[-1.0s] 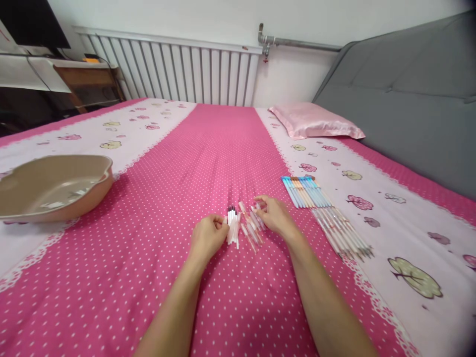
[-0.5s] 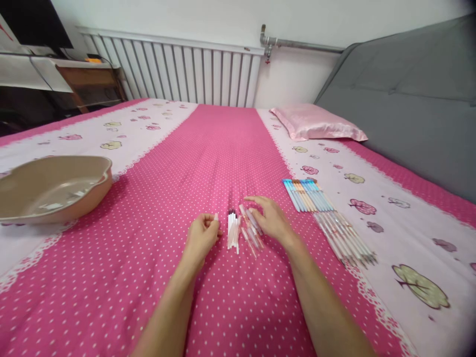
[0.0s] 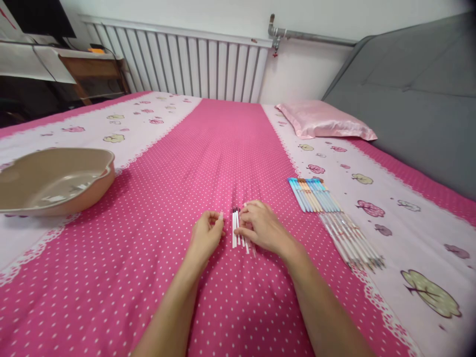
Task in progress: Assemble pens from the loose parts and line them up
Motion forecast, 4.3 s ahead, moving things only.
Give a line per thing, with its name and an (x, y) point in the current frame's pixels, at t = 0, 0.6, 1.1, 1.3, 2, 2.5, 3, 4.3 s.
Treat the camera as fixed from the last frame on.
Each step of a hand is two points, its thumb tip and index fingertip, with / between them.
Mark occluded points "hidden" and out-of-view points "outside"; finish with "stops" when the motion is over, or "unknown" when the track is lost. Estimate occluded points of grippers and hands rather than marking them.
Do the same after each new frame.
small translucent pink pen tip: (221, 215) (216, 210) (218, 208) (223, 210) (232, 213) (234, 214) (231, 212) (226, 210)
white pen refill: (234, 229) (235, 231) (236, 230) (253, 194) (256, 189) (251, 192) (235, 204) (228, 200)
left hand: (224, 217)/(222, 219) (222, 209)/(219, 209) (226, 211)/(221, 205) (230, 212)/(227, 205) (238, 216)/(238, 208) (240, 217)/(239, 208) (238, 215)/(239, 202) (233, 212)/(232, 204)
right hand: (233, 230)/(243, 232) (242, 227)/(232, 230) (241, 222)/(233, 225) (252, 200)/(247, 195) (256, 196)/(271, 162) (251, 198)/(262, 167) (244, 204)/(234, 182) (258, 214)/(255, 215)

